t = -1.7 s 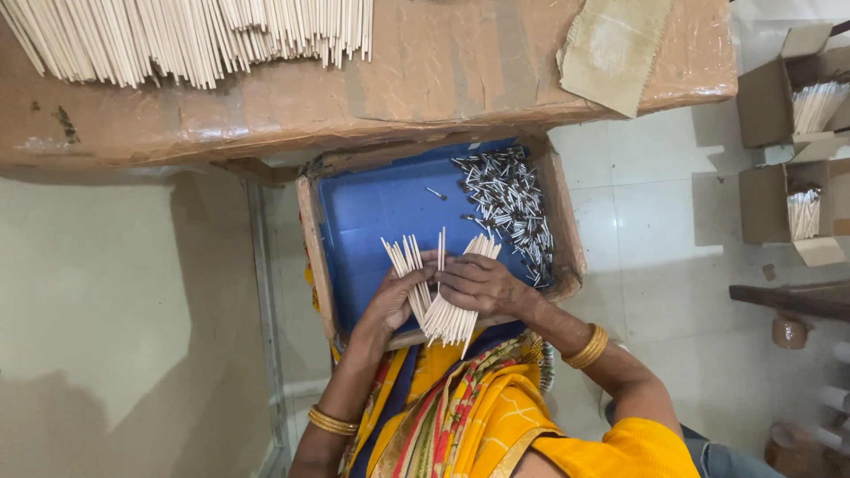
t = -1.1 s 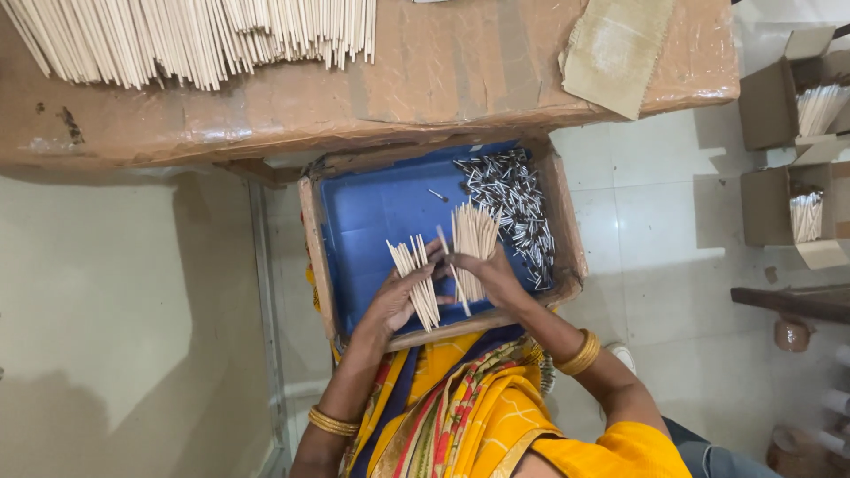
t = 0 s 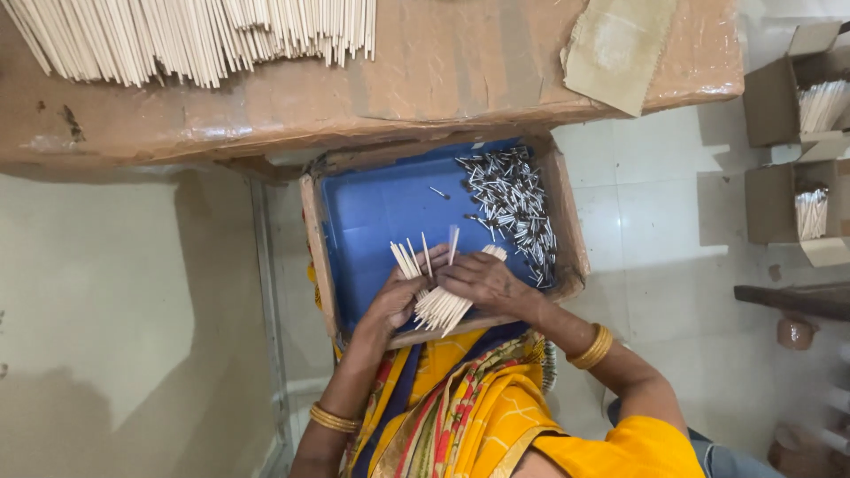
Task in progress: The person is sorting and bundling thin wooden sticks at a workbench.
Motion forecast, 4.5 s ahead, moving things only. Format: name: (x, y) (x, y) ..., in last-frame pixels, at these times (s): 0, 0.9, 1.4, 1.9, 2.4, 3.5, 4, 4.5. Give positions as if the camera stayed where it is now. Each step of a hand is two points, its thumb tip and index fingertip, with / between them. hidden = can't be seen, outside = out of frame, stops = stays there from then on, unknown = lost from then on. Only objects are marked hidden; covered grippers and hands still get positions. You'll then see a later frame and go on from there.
large bundle of wooden sticks: (458, 292) (480, 262) (451, 303) (458, 259) (433, 311) (450, 195) (499, 62) (468, 79)
small bunch of wooden sticks: (409, 268) (423, 284) (416, 268) (423, 281) hidden hidden hidden hidden
left hand: (435, 283)/(444, 251) (427, 278)/(444, 251) (428, 293)/(447, 254) (428, 283)/(441, 249) (422, 260)/(453, 262) (519, 197)/(450, 140) (554, 97)/(536, 17) (522, 85)/(502, 11)
right hand: (452, 289)/(444, 279) (465, 283)/(464, 261) (450, 301)/(437, 290) (438, 275)/(436, 255) (438, 319)/(414, 298) (431, 207)/(436, 170) (460, 119)/(468, 60) (454, 156)/(475, 68)

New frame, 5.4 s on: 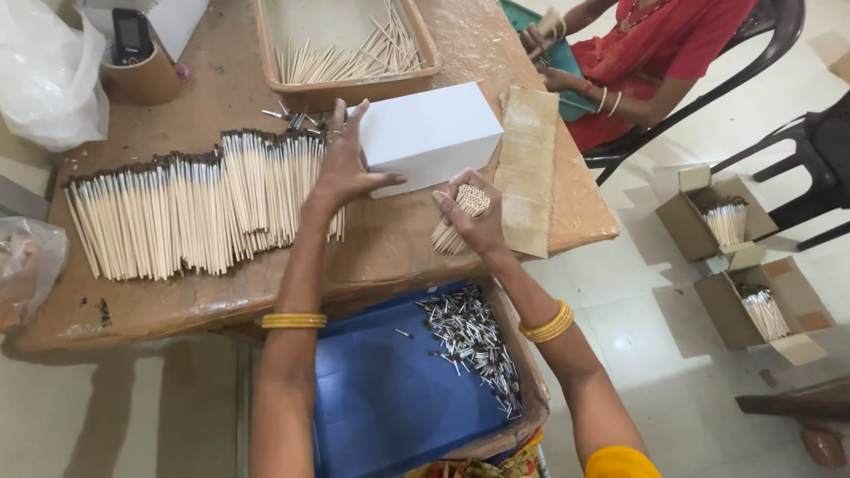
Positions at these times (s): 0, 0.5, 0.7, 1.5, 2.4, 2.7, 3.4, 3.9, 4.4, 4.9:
large bundle of wooden sticks: (462, 216) (471, 207) (478, 198) (443, 99) (443, 105) (498, 101) (543, 154) (545, 154) (562, 184) (481, 313)
white cardboard box: (428, 137) (415, 109) (394, 79) (268, 70) (278, 73) (381, 83) (402, 154) stops
left hand: (406, 188)/(363, 100) (374, 155)/(340, 130) (330, 134)/(321, 119) (233, 147)/(255, 120) (247, 158)/(271, 161) (318, 135)/(307, 116) (458, 212)/(446, 158) (507, 274)/(511, 217) (497, 272)/(507, 220) (437, 329)/(463, 333)
right hand: (436, 195)/(448, 195) (451, 181)/(460, 187) (462, 170)/(475, 176) (424, 66)/(437, 70) (418, 75)/(431, 81) (509, 52)/(520, 58) (525, 125)/(540, 130) (531, 129)/(542, 135) (548, 158)/(560, 166) (516, 320)/(519, 307)

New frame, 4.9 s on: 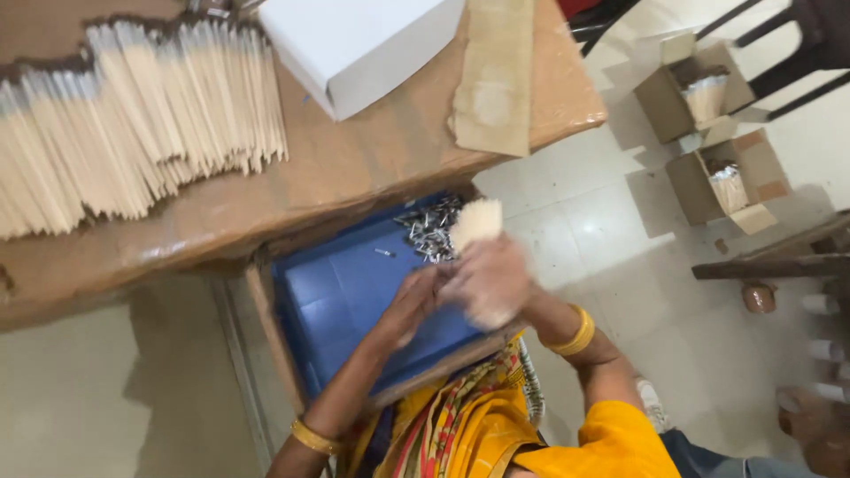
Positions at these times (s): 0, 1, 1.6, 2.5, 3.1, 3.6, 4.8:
large bundle of wooden sticks: (481, 252) (368, 354) (354, 328) (355, 327) (356, 325) (351, 322) (358, 322)
thin wooden paintbrush: hidden hidden hidden (347, 340) (351, 323) hidden (384, 346)
left hand: (431, 271)/(459, 271) (390, 362)/(389, 357) (380, 338)/(374, 322) (381, 334)/(380, 325) (376, 332)/(364, 323) (380, 326)/(375, 318) (382, 330)/(372, 322)
right hand: (520, 258)/(523, 243) (388, 276)/(379, 256) (406, 264)/(407, 260) (407, 274)/(405, 277) (400, 256)/(402, 248) (413, 240)/(407, 230) (408, 272)/(402, 253)

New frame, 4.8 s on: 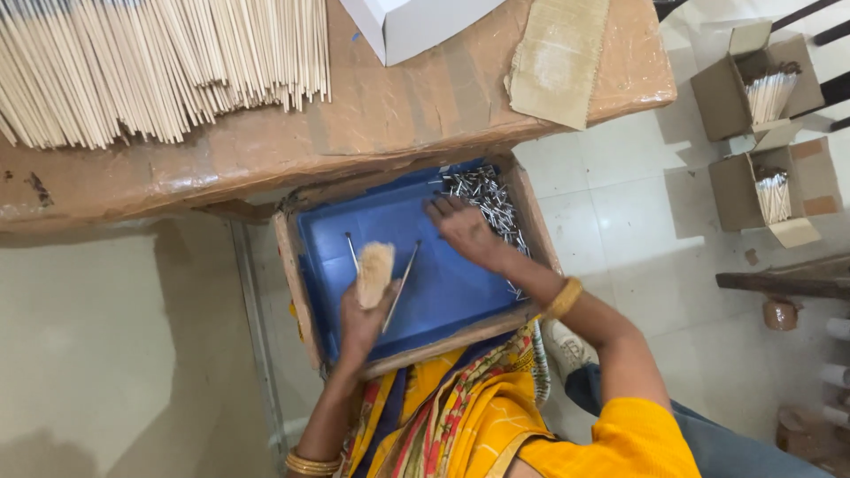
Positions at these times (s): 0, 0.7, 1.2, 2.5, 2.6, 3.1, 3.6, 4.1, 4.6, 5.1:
large bundle of wooden sticks: (375, 274) (372, 278) (412, 291) (400, 294) (376, 287) (369, 282) (376, 285) (377, 284) (365, 300) (368, 292)
left hand: (398, 285)/(388, 276) (400, 283)/(404, 278) (417, 302)/(409, 283) (405, 302)/(390, 284) (396, 297)/(384, 284) (394, 287)/(397, 279) (404, 290)/(406, 285) (410, 292)/(406, 285) (388, 307)/(386, 301) (393, 298)/(386, 290)
right hand: (431, 230)/(428, 211) (439, 224)/(438, 222) (431, 246)/(433, 248) (421, 236)/(422, 234) (429, 215)/(428, 206) (428, 223)/(428, 223) (428, 243)/(427, 247) (434, 245)/(434, 248) (438, 258)/(424, 245) (430, 265)/(422, 254)

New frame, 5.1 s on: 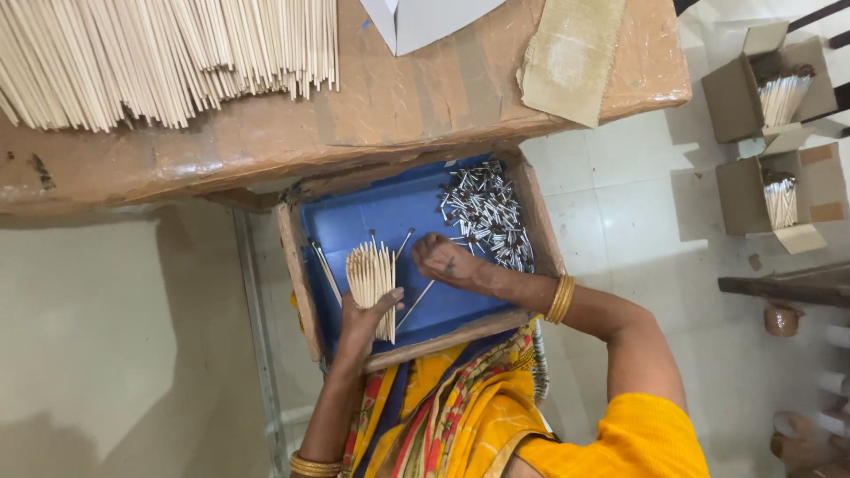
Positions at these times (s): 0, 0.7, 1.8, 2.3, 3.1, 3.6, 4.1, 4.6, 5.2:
large bundle of wooden sticks: (373, 284) (377, 281) (378, 280) (372, 291) (388, 277) (372, 296) (378, 282) (425, 304) (383, 279)
left hand: (398, 291)/(391, 282) (407, 289)/(405, 281) (409, 284)/(410, 280) (396, 298)/(392, 297) (414, 285)/(410, 282) (394, 305)/(392, 299) (406, 288)/(408, 282) (429, 323)/(426, 303) (414, 291)/(408, 282)
right hand: (435, 259)/(428, 248) (430, 246)/(434, 246) (438, 233)/(439, 237) (438, 227)/(442, 224) (435, 238)/(436, 242) (437, 206)/(433, 193) (436, 237)/(437, 239) (449, 221)/(450, 210) (452, 229)/(452, 226)

